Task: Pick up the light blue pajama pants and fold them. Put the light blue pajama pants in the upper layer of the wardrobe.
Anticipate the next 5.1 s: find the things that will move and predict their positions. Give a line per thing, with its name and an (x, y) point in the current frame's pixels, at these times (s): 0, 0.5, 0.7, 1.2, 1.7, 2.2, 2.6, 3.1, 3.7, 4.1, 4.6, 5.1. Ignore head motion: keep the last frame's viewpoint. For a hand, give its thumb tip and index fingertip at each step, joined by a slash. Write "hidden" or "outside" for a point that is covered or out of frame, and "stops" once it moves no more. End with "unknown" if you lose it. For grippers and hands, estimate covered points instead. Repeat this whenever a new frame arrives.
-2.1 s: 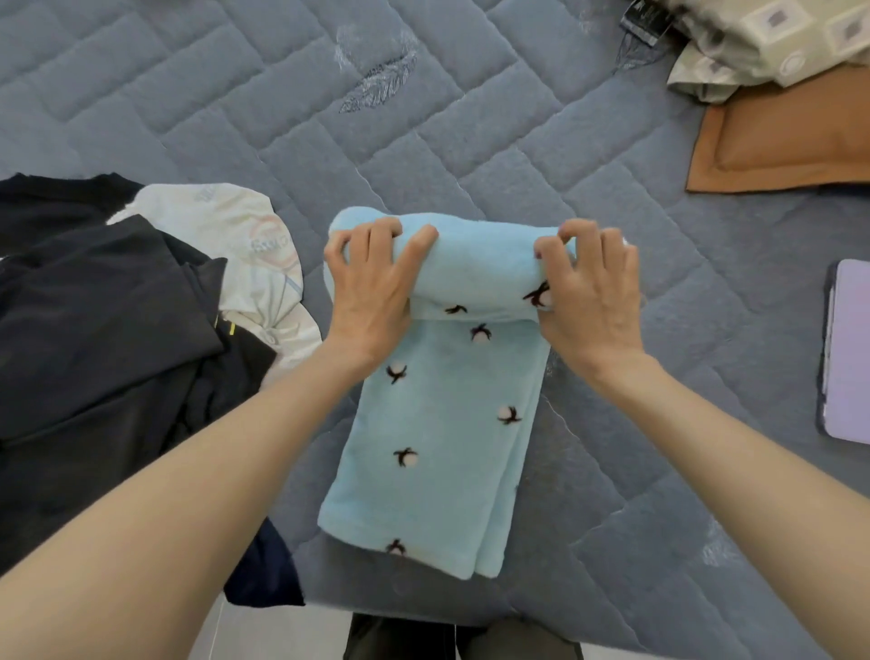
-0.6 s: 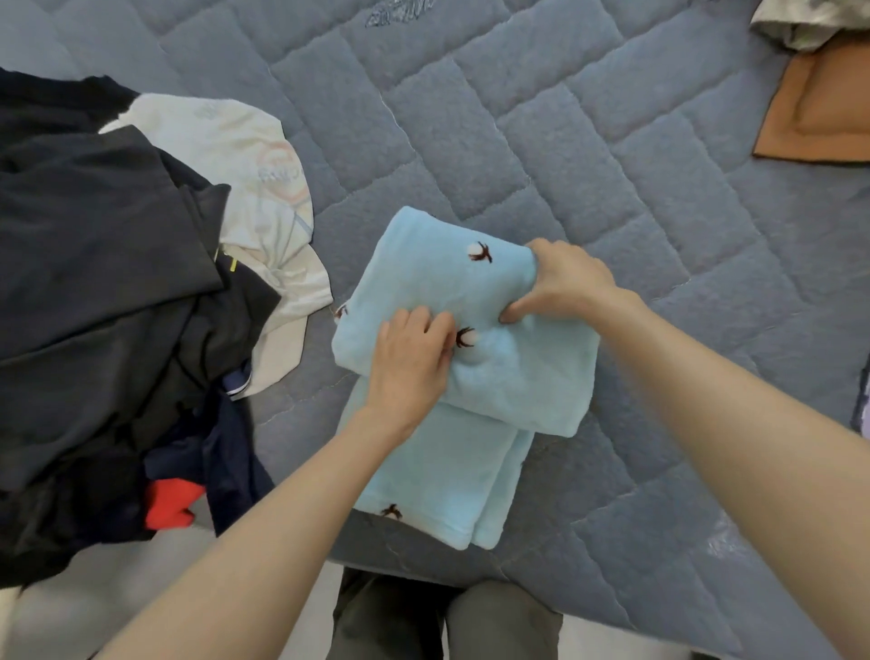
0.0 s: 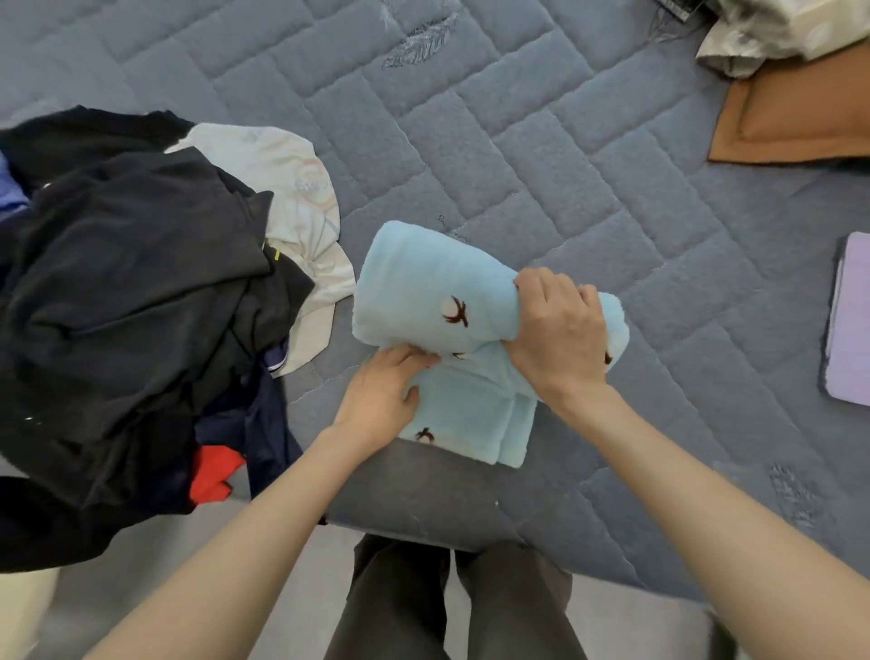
light blue pajama pants: (476, 337) (435, 445) (443, 428) (435, 426) (435, 424) (397, 485) outside hidden hidden hidden hidden hidden
left hand: (410, 386)/(435, 356) (390, 379)/(395, 339) (418, 390)/(423, 351) (416, 393)/(384, 339) (412, 388)/(360, 337) (329, 466)/(238, 421) outside unknown
right hand: (541, 324)/(532, 303) (472, 430)/(464, 412) (478, 408)/(501, 380) (457, 417)/(507, 377) (462, 410)/(523, 377) (423, 454)/(477, 368) outside/(242, 549) unknown

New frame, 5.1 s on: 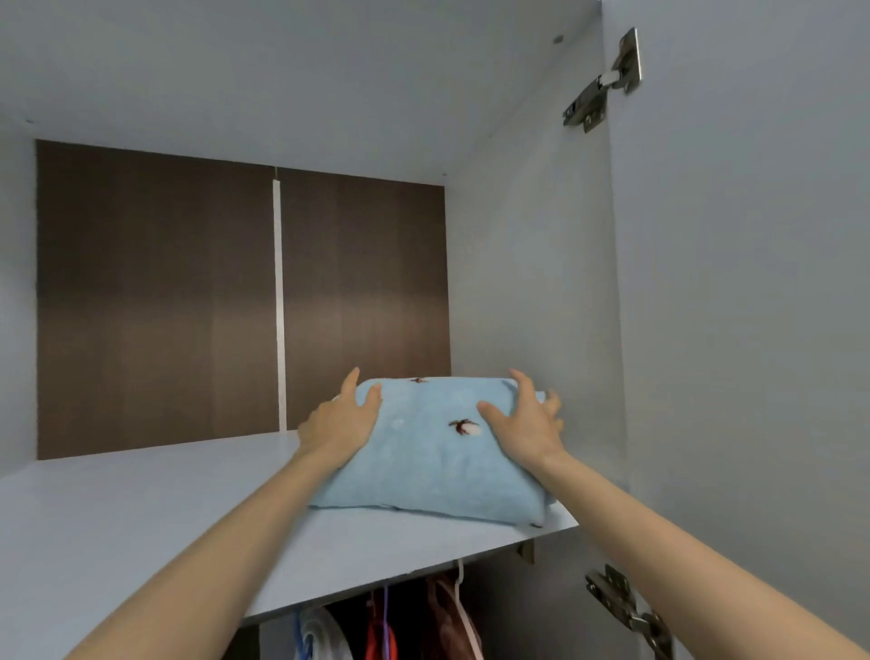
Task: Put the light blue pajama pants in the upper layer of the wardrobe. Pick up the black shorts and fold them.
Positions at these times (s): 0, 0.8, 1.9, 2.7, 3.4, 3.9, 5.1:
light blue pajama pants: (435, 449) (440, 443) (472, 423) (487, 489) stops
left hand: (377, 383)/(355, 365) (402, 450)/(410, 404) (420, 407)/(407, 378) outside unknown
right hand: (481, 402)/(505, 372) (506, 444)/(467, 416) (522, 438)/(495, 402) outside unknown

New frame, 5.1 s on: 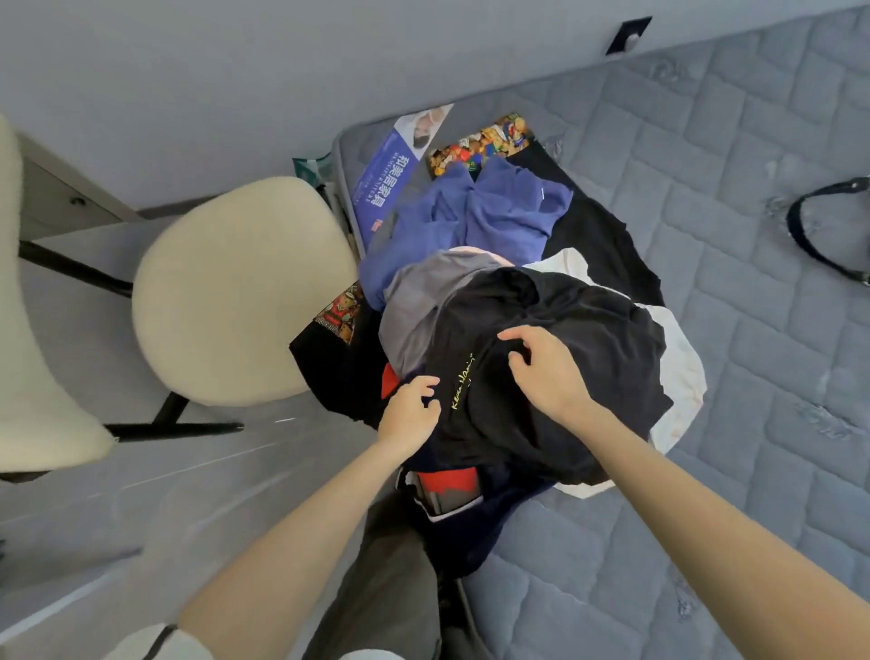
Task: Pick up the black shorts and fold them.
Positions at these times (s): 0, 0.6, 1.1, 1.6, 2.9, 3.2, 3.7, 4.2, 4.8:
black shorts with yellow print: (544, 374) (545, 372) (559, 401) (568, 405) outside outside hidden hidden hidden
left hand: (434, 400)/(437, 378) (460, 415)/(424, 377) (489, 461)/(491, 445) (510, 495)/(484, 459) outside unknown
right hand: (515, 356)/(500, 339) (477, 354)/(478, 326) (558, 420)/(568, 407) (480, 359)/(484, 328) outside outside unknown

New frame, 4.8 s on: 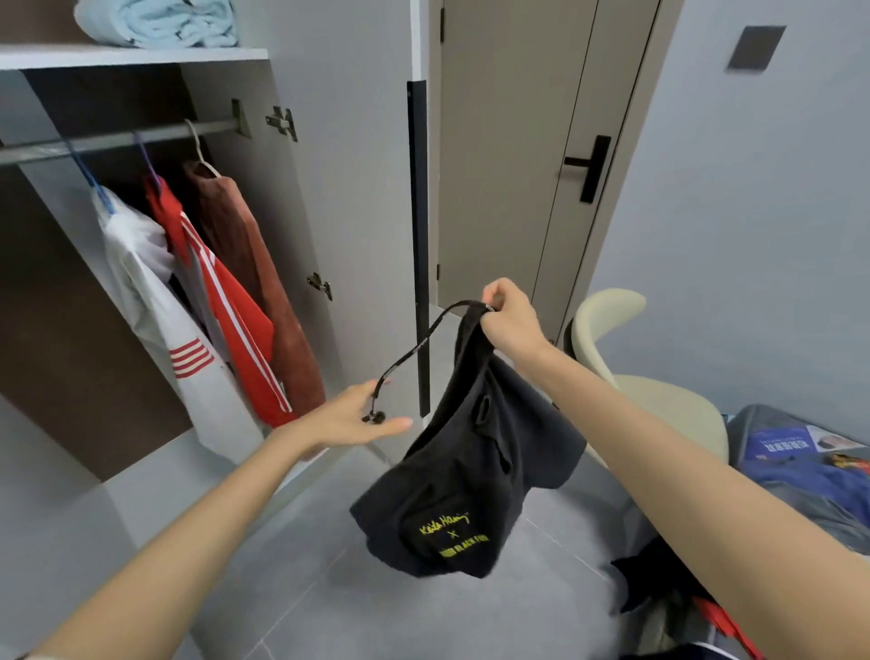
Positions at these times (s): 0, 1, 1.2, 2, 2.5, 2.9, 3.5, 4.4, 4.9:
black shorts with yellow print: (469, 469) (449, 453) (446, 429) (462, 424) (433, 498) (451, 485) (457, 465) (491, 448) (494, 485)
left hand: (413, 429)/(391, 382) (437, 304)/(474, 280) (381, 271)/(407, 240) (312, 385)/(313, 385) (355, 362)/(366, 346) (318, 365)/(354, 359) (326, 398)/(358, 386) (456, 360)/(489, 320) (451, 366)/(472, 361)
right hand: (492, 318)/(484, 305) (515, 389)/(519, 380) (549, 428)/(542, 419) (605, 349)/(604, 334) (603, 450)/(598, 440) (595, 463)/(599, 451) (601, 416)/(593, 407) (499, 355)/(503, 364) (509, 429)/(518, 396)

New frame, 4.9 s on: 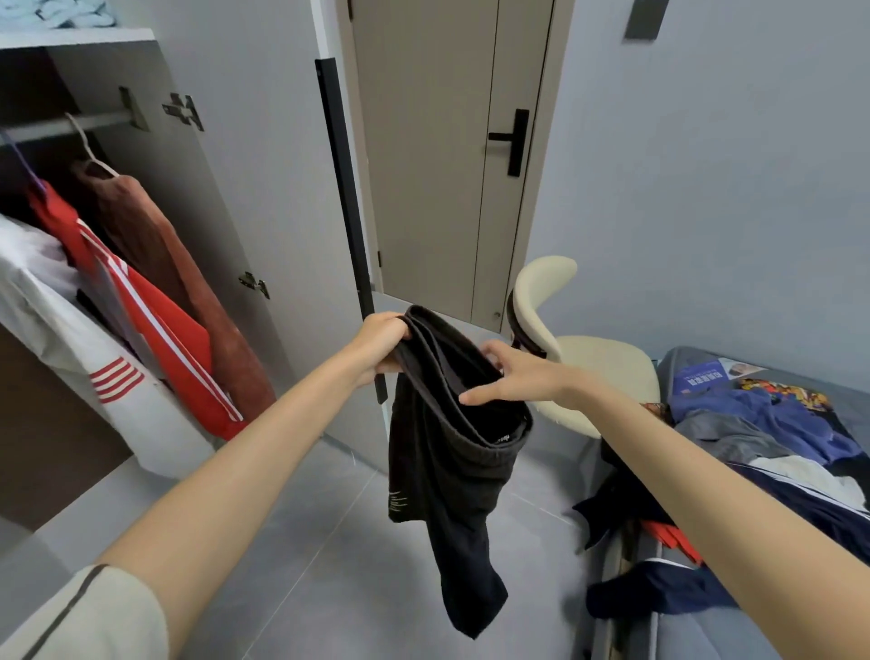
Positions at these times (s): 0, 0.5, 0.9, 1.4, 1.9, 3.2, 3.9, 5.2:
black shorts with yellow print: (451, 449) (418, 445) (435, 489) (534, 553) (755, 521) outside outside outside
left hand: (397, 343)/(417, 336) (390, 360)/(408, 353) (394, 407)/(414, 399) (472, 463)/(487, 450) (724, 560)/(692, 528) outside outside outside
right hand: (459, 394)/(464, 363) (473, 455)/(477, 422) (531, 494)/(520, 497) (630, 477)/(600, 452) (815, 510)/(799, 483) outside outside outside

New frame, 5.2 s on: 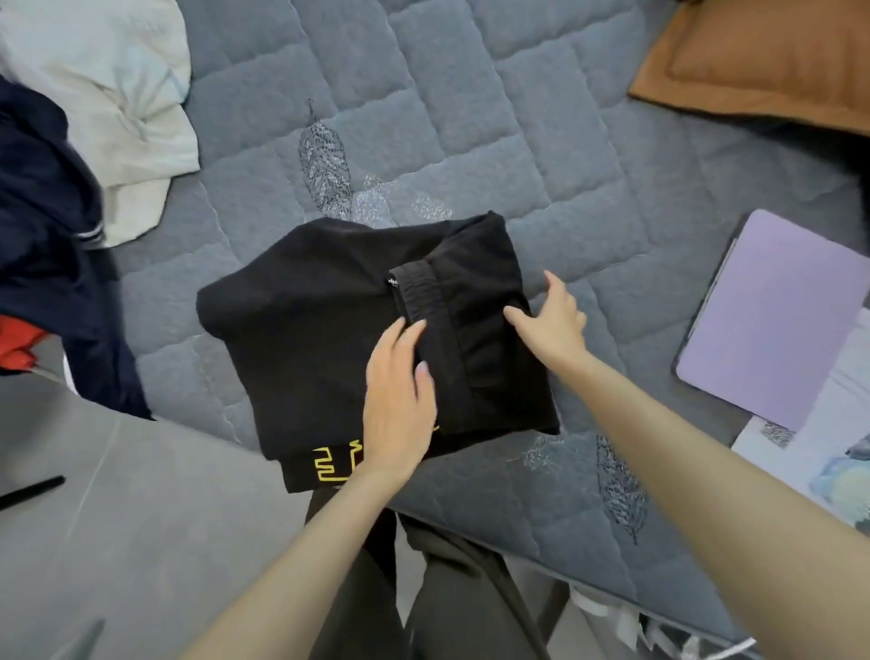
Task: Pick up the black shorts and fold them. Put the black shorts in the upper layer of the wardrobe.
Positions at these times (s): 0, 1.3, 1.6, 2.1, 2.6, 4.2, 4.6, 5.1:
black shorts with yellow print: (381, 340) (297, 365) (290, 365) (275, 388) outside hidden hidden hidden
left hand: (424, 361)/(419, 320) (251, 347)/(240, 345) (244, 342)/(220, 339) (205, 344)/(212, 337) outside unknown
right hand: (506, 305)/(544, 273) (331, 370)/(345, 312) (326, 351)/(351, 302) (284, 352)/(318, 294) outside unknown

